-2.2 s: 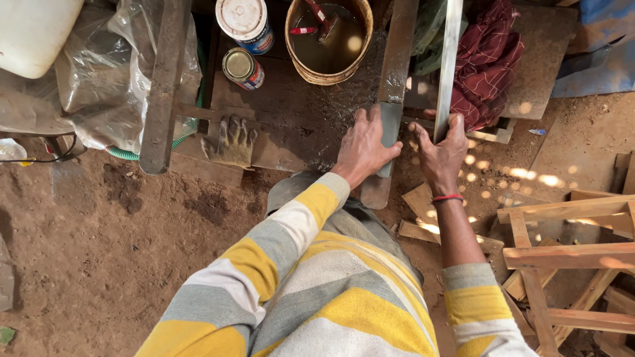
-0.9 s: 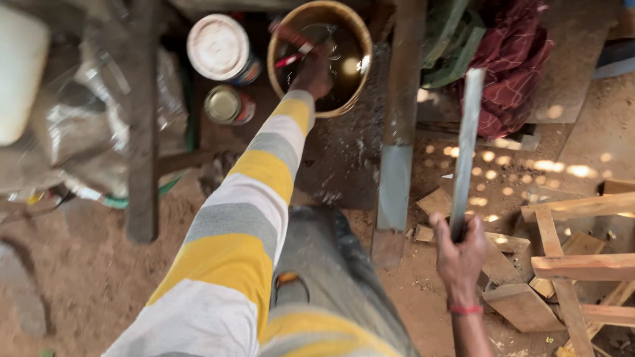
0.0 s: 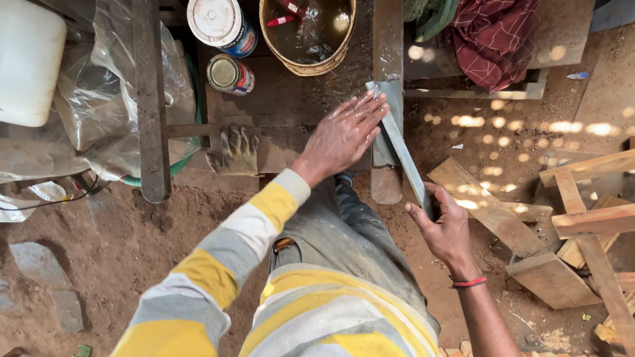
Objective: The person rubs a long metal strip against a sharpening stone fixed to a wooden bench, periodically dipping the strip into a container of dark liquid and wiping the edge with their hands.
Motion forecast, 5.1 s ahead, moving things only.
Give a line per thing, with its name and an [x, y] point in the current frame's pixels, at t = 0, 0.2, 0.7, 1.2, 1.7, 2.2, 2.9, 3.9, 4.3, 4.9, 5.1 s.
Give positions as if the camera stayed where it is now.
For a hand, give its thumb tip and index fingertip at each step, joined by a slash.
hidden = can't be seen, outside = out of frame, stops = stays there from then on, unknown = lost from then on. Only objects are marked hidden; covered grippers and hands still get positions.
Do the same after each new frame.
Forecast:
long metal blade strip: [401, 151] [406, 160] [405, 151] [405, 147] [403, 150] [402, 162] [414, 188] [400, 120] [399, 112] [399, 99] [394, 101]
left hand: [379, 131]/[387, 103] [383, 131]/[394, 99] [394, 133]/[382, 90] [387, 118]/[384, 95] [374, 113]/[384, 104] [375, 132]/[386, 127] [382, 133]/[389, 130] [362, 77]/[369, 76] [365, 76]/[372, 76] [369, 53]/[376, 54] [353, 46]/[365, 47]
right hand: [409, 205]/[422, 191] [421, 201]/[411, 199] [412, 201]/[416, 174] [420, 196]/[420, 175] [417, 196]/[417, 174] [425, 217]/[421, 199] [435, 222]/[427, 200] [424, 161]/[417, 141] [422, 153]/[416, 134] [420, 134]/[414, 118] [415, 128]/[412, 108]

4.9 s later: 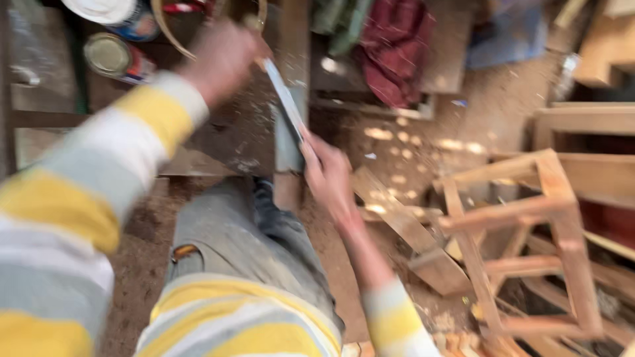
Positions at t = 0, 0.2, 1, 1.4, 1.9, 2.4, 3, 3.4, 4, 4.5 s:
long metal blade strip: [294, 115] [286, 117] [302, 235] [286, 120] [291, 108] [300, 144] [301, 148] [306, 240] [295, 204] [287, 117]
left hand: [265, 63]/[273, 66] [246, 53]/[259, 57] [268, 187]/[281, 176] [250, 71]/[257, 73] [256, 52]/[262, 57] [267, 95]/[270, 99] [272, 102]/[275, 104] [271, 176]/[274, 178] [262, 153]/[265, 155] [251, 68]/[256, 76]
right hand: [311, 154]/[307, 136] [302, 149]/[301, 127] [318, 265]/[315, 244] [305, 162]/[301, 142] [306, 148]/[305, 130] [315, 181]/[312, 161] [313, 184]/[308, 167] [325, 263]/[319, 242] [316, 240]/[310, 221] [303, 153]/[299, 134]

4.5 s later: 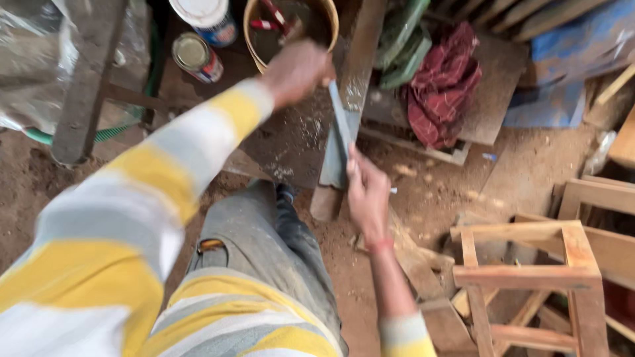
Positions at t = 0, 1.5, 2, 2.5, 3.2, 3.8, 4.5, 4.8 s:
long metal blade strip: [344, 132] [321, 88] [316, 87] [313, 96] [318, 92] [326, 91] [314, 81] [304, 82]
left hand: [321, 81]/[323, 89] [306, 79]/[329, 70] [286, 51]/[314, 39] [283, 14]/outside [286, 8]/[305, 1] [290, 21]/[301, 14] [284, 15]/[294, 15] [282, 22]/[281, 20]
right hand: [353, 168]/[353, 150] [342, 175]/[327, 176] [337, 172]/[331, 169] [336, 176]/[328, 174] [338, 172]/[330, 170] [335, 163]/[336, 158] [329, 158]/[330, 154] [319, 153]/[328, 147]

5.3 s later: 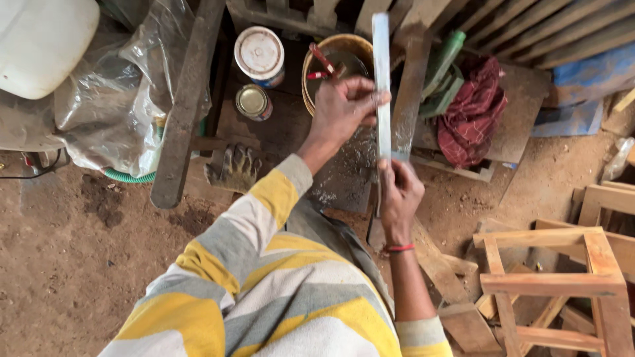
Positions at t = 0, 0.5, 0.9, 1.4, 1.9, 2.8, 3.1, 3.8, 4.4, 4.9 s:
long metal blade strip: [383, 95] [406, 130] [414, 165] [398, 192] [401, 193] [403, 189] [403, 186] [401, 210] [402, 200] [408, 153]
left hand: [388, 98]/[386, 94] [403, 152]/[409, 148] [337, 83]/[337, 82] [393, 156]/[396, 154] [397, 138]/[409, 133] [402, 138]/[403, 138] [406, 135]/[406, 135] [399, 156]/[403, 160] [400, 132]/[404, 138] unknown
right hand: [390, 163]/[388, 158] [413, 165]/[405, 158] [412, 213]/[409, 196] [396, 244]/[395, 231] [395, 232]/[399, 222] [399, 220]/[413, 195] [401, 219]/[413, 192] [404, 245]/[409, 219] [410, 235]/[413, 205] [408, 181]/[417, 152]

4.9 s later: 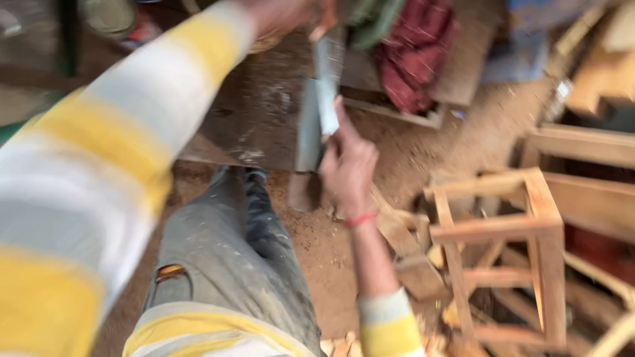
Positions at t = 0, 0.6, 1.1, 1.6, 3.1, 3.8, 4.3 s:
long metal blade strip: [328, 107] [334, 99] [341, 122] [334, 164] [323, 116] [328, 176] [328, 82]
right hand: [333, 146]/[338, 105] [338, 150]/[344, 108] [347, 162]/[351, 125] [344, 204]/[343, 169] [334, 158]/[336, 117] [338, 218]/[340, 179] [335, 128]/[336, 87]

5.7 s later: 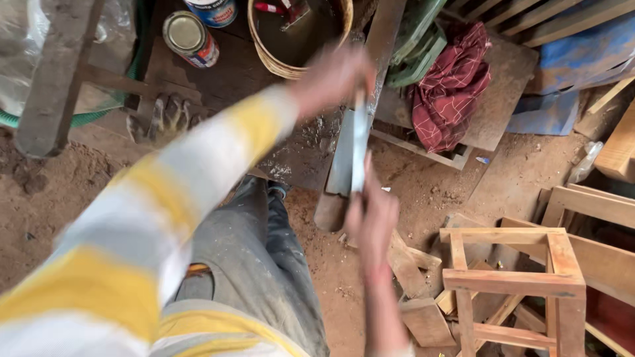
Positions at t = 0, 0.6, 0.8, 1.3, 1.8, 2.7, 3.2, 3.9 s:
long metal blade strip: [358, 159] [372, 130] [339, 268] [363, 155] [366, 114] [338, 235] [364, 137] [358, 163]
left hand: [361, 96]/[365, 99] [379, 67]/[382, 71] [342, 192]/[351, 199] [367, 85]/[369, 91] [374, 53]/[372, 55] [342, 158]/[349, 166] [367, 73]/[370, 76] [358, 96]/[362, 103]
right hand: [362, 196]/[368, 159] [374, 169]/[381, 133] [343, 293]/[353, 263] [366, 193]/[371, 158] [369, 157]/[374, 123] [343, 265]/[352, 233] [368, 177]/[374, 144] [363, 204]/[365, 169]

